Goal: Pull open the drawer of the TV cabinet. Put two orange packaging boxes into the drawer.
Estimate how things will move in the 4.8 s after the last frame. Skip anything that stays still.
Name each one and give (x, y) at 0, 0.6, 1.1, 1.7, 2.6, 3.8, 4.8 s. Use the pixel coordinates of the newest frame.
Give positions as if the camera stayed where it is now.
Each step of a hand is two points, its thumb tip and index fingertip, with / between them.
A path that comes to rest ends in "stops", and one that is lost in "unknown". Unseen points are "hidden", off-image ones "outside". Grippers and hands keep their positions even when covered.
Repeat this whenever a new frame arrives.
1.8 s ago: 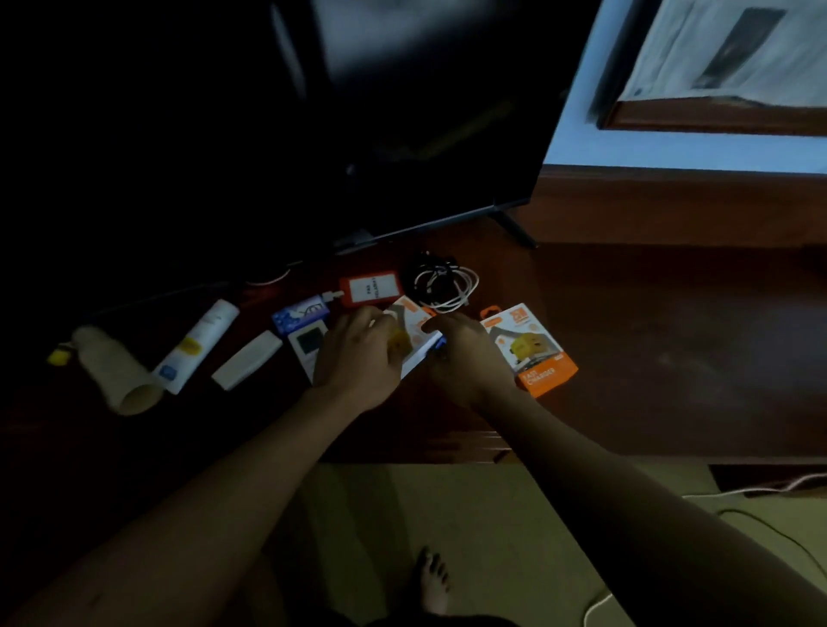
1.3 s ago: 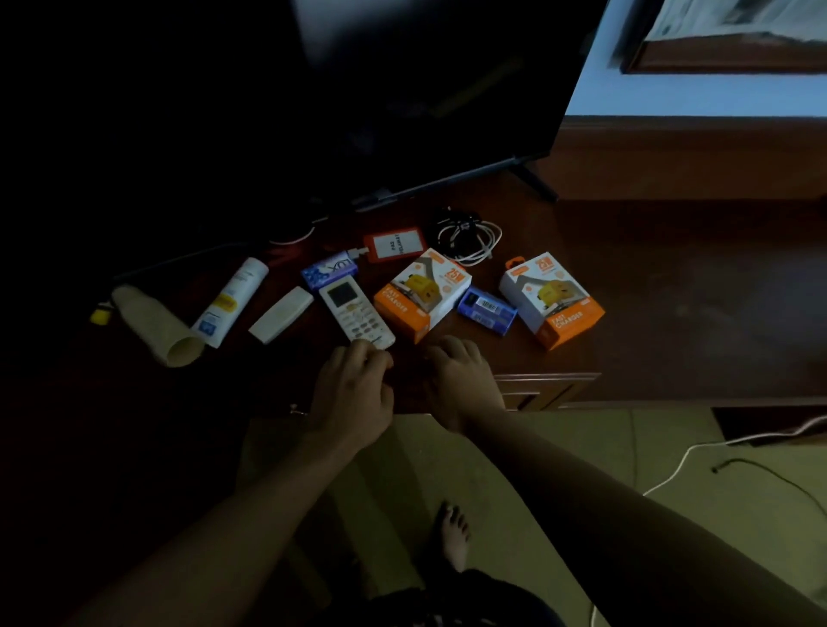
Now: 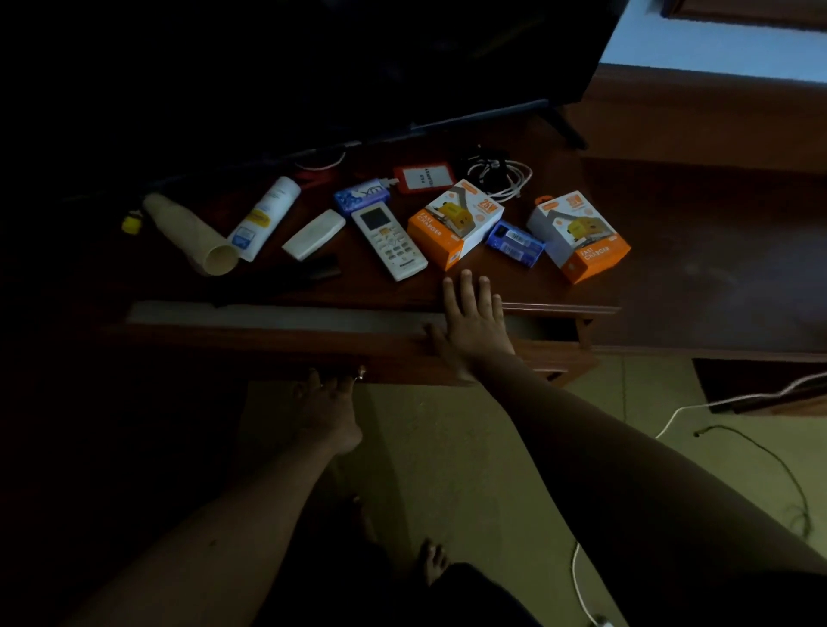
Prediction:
wooden drawer: (349, 339) (331, 382) (323, 395) (344, 379) stops
orange and white charger box: (455, 224) (455, 224) (455, 224) (455, 224) (466, 216) (491, 252) (477, 373)
orange and white charger box: (579, 235) (579, 235) (579, 235) (579, 235) (581, 231) (567, 253) (544, 378)
left hand: (353, 422)/(347, 369) (357, 486)/(341, 430) (355, 524)/(339, 458) (450, 440)/(425, 436) (483, 248)/(475, 210) (531, 258)/(487, 212) (525, 387)/(470, 328)
right hand: (427, 319)/(450, 276) (436, 328)/(455, 284) (438, 337)/(455, 292) (498, 343)/(501, 317) (559, 260)/(561, 244) (558, 247)/(611, 206) (523, 386)/(573, 346)

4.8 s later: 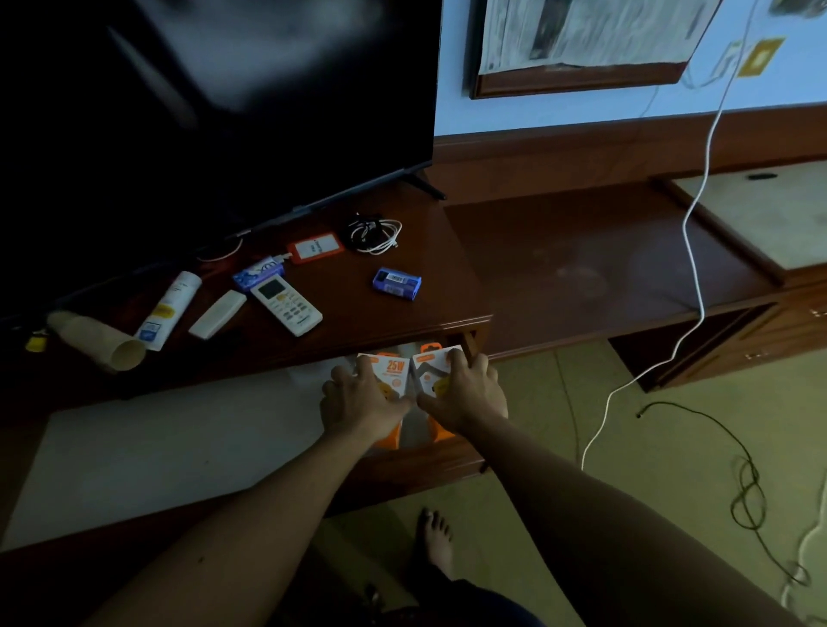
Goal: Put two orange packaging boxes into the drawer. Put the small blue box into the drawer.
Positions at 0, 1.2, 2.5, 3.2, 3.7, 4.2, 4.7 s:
orange and white charger box: (381, 398) (391, 410) (405, 409) stops
small blue box with barcode: (397, 283) (397, 283) (397, 283) (381, 281) (348, 279) (344, 304) (364, 395)
blue Lux soap box: (258, 273) (258, 273) (258, 273) (262, 263) (266, 266) (275, 267) (316, 407)
left hand: (417, 397)/(365, 361) (387, 420)/(373, 386) (381, 343)/(373, 327) (281, 276)/(271, 256) (261, 284)/(265, 263) (280, 274)/(277, 244) (323, 416)/(320, 393)
right hand: (414, 397)/(451, 353) (427, 414)/(426, 378) (408, 331)/(407, 322) (381, 299)/(384, 268) (342, 292)/(353, 264) (327, 312)/(350, 285) (342, 400)/(369, 375)

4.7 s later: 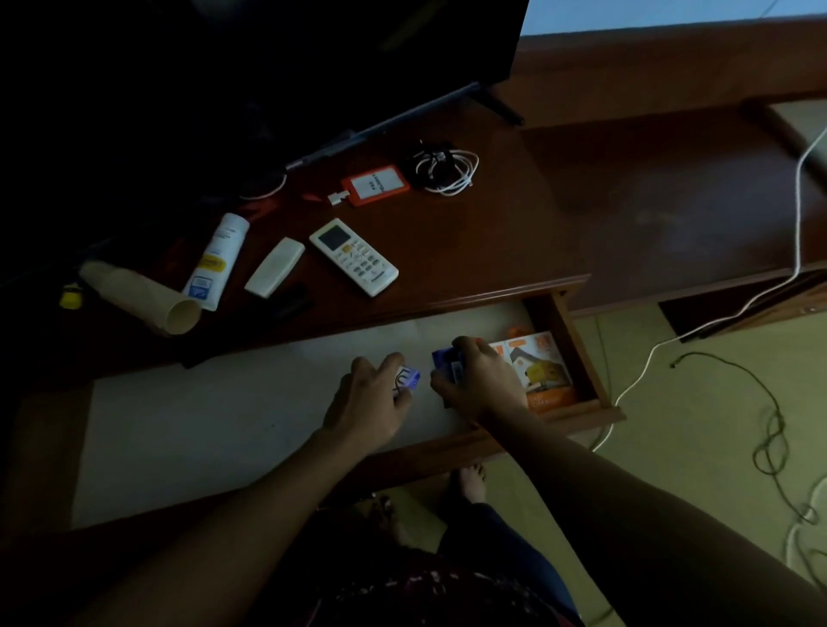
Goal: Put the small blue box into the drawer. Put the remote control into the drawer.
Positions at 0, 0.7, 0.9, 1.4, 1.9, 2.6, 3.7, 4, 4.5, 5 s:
small blue box with barcode: (451, 365) (433, 411) (434, 411) (445, 414) (447, 411) (446, 403) stops
blue Lux soap box: (401, 379) (397, 406) (397, 407) (411, 415) (421, 413) (418, 423) stops
white remote control with display: (354, 256) (354, 256) (354, 256) (354, 256) (354, 256) (354, 256) (347, 251) (347, 251) (375, 278) (387, 372)
small flat white case: (274, 268) (274, 268) (274, 268) (274, 268) (274, 268) (274, 268) (283, 257) (286, 255) (324, 283) (340, 368)
left hand: (409, 388)/(401, 361) (400, 396)/(394, 386) (387, 406)/(383, 374) (407, 420)/(401, 397) (417, 418)/(411, 397) (392, 395)/(380, 368) (293, 272)/(275, 239) (283, 277)/(274, 245) (337, 300)/(318, 270) (351, 384)/(336, 354)
right hand: (431, 372)/(453, 341) (419, 410)/(433, 384) (419, 404)/(429, 379) (443, 405)/(446, 388) (446, 405)/(448, 384) (418, 365)/(412, 348) (341, 280)/(358, 234) (344, 279)/(355, 229) (358, 303)/(390, 251) (366, 397)/(407, 319)

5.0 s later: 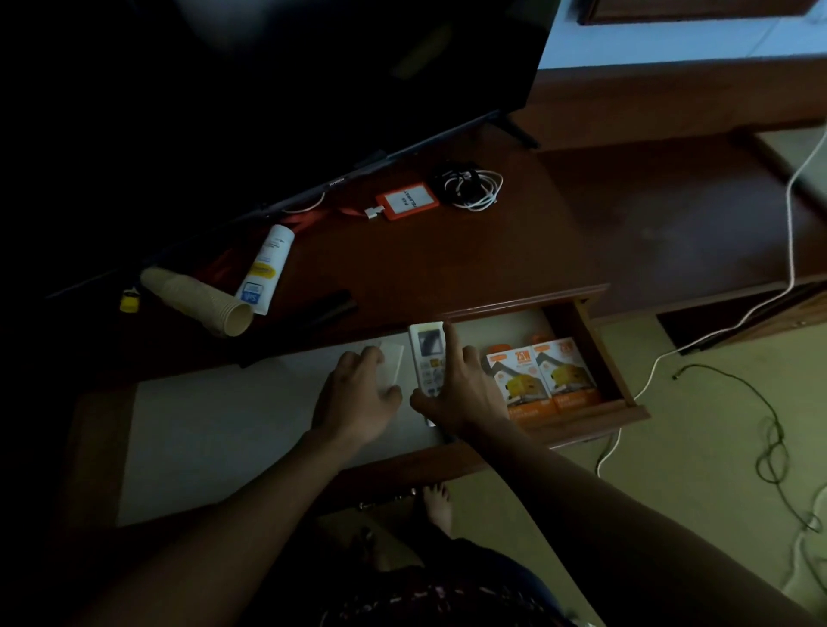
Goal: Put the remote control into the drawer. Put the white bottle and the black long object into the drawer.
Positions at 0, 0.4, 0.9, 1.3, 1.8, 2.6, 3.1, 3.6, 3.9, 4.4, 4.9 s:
white remote control with display: (432, 371) (419, 389) (416, 391) (412, 399) (419, 408) (421, 406) (418, 406) (399, 413) stops
small flat white case: (389, 367) (377, 398) (375, 409) (374, 414) (376, 423) (396, 424) (393, 422) (389, 431) stops
white lotion bottle with yellow and blue label: (265, 269) (265, 269) (265, 269) (265, 269) (265, 269) (265, 269) (265, 269) (265, 269) (265, 269) (268, 263) (283, 264)
long black object: (297, 327) (297, 327) (297, 327) (297, 327) (297, 327) (297, 327) (297, 327) (297, 327) (297, 327) (280, 331) (305, 325)
left hand: (400, 383)/(383, 354) (388, 414)/(373, 381) (388, 419)/(371, 378) (388, 423)/(371, 384) (379, 428)/(368, 385) (394, 431)/(392, 396) (388, 424)/(384, 399) (353, 413)/(347, 390) (309, 397)/(311, 377) (254, 285)/(253, 265) (283, 272)/(263, 244)
right hand: (412, 395)/(448, 322) (405, 421)/(428, 348) (404, 415)/(416, 345) (396, 416)/(413, 352) (407, 416)/(416, 365) (413, 416)/(419, 368) (411, 412)/(413, 367) (382, 395)/(381, 371) (354, 378)/(349, 360) (298, 338)/(284, 295) (334, 332)/(326, 296)

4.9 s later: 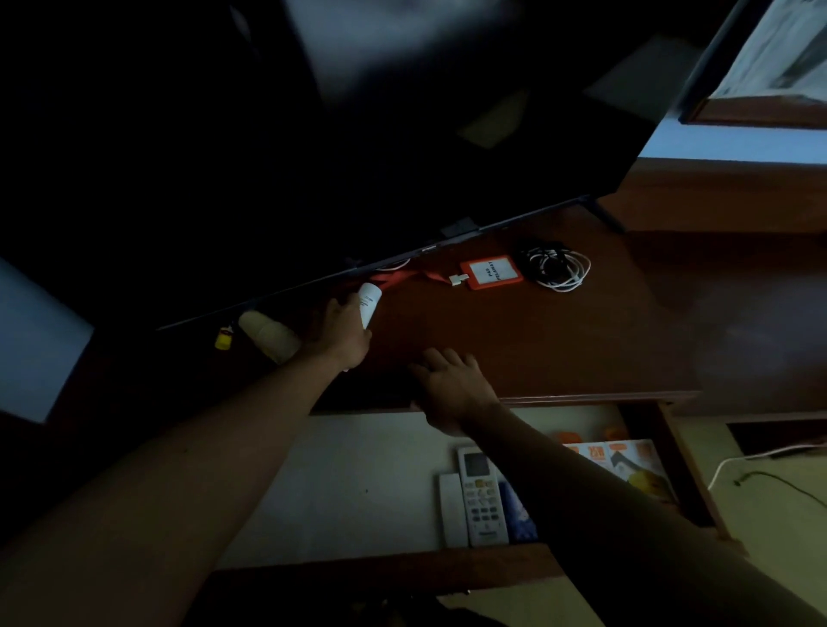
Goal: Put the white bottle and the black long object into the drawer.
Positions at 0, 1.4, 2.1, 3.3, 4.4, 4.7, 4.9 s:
white lotion bottle with yellow and blue label: (362, 317) (373, 496) (375, 490) (397, 499) (402, 497) (390, 502) (390, 502)
long black object: (384, 389) (413, 473) (419, 479) (425, 487) (426, 486) (426, 491) (423, 493)
left hand: (369, 331)/(353, 300) (392, 498)/(372, 454) (390, 494)/(364, 451) (405, 499)/(385, 450) (409, 497)/(395, 469) (389, 494)/(372, 472) (352, 463)/(342, 438)
right hand: (412, 402)/(407, 363) (405, 500)/(430, 469) (410, 488)/(428, 476) (413, 476)/(422, 427) (423, 482)/(423, 444) (426, 467)/(415, 444) (402, 442)/(394, 426)

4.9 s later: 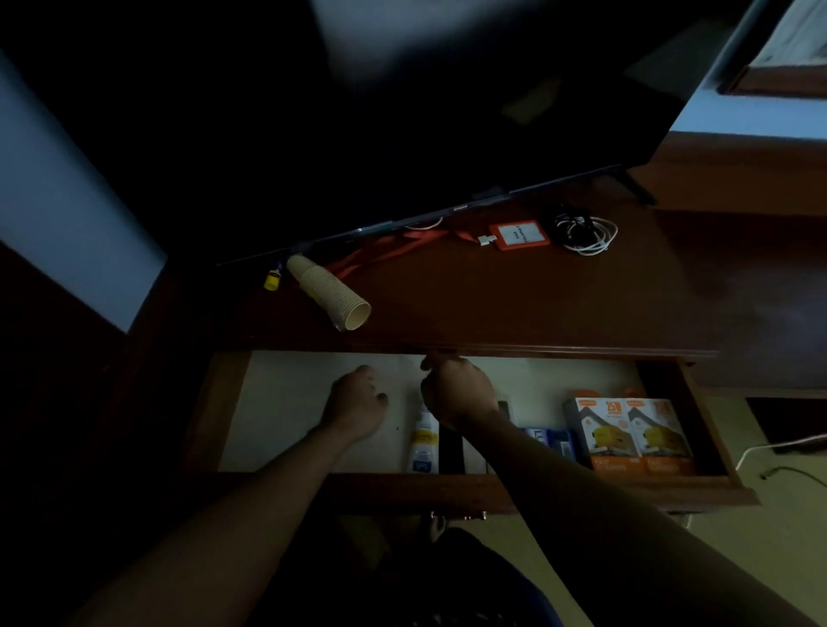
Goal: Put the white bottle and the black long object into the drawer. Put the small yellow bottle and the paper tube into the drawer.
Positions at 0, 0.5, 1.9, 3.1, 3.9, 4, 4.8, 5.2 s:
small bottle with yellow cap: (273, 278) (273, 278) (287, 300) (360, 417) (361, 423) (361, 423) (372, 428) (370, 428)
beige paper tube: (329, 293) (329, 293) (332, 302) (388, 419) (393, 422) stops
left hand: (383, 393)/(375, 374) (318, 342)/(313, 323) (287, 311)/(276, 300) (363, 422)/(355, 426) (366, 430)/(359, 437) (367, 429)/(359, 439) (367, 438)/(365, 442) (368, 439)/(360, 443)
right hand: (430, 375)/(423, 363) (367, 313)/(365, 303) (317, 321)/(348, 288) (378, 418)/(400, 419) (386, 425)/(402, 420) (392, 425)/(409, 415) (383, 428)/(411, 405) (391, 415)/(416, 405)

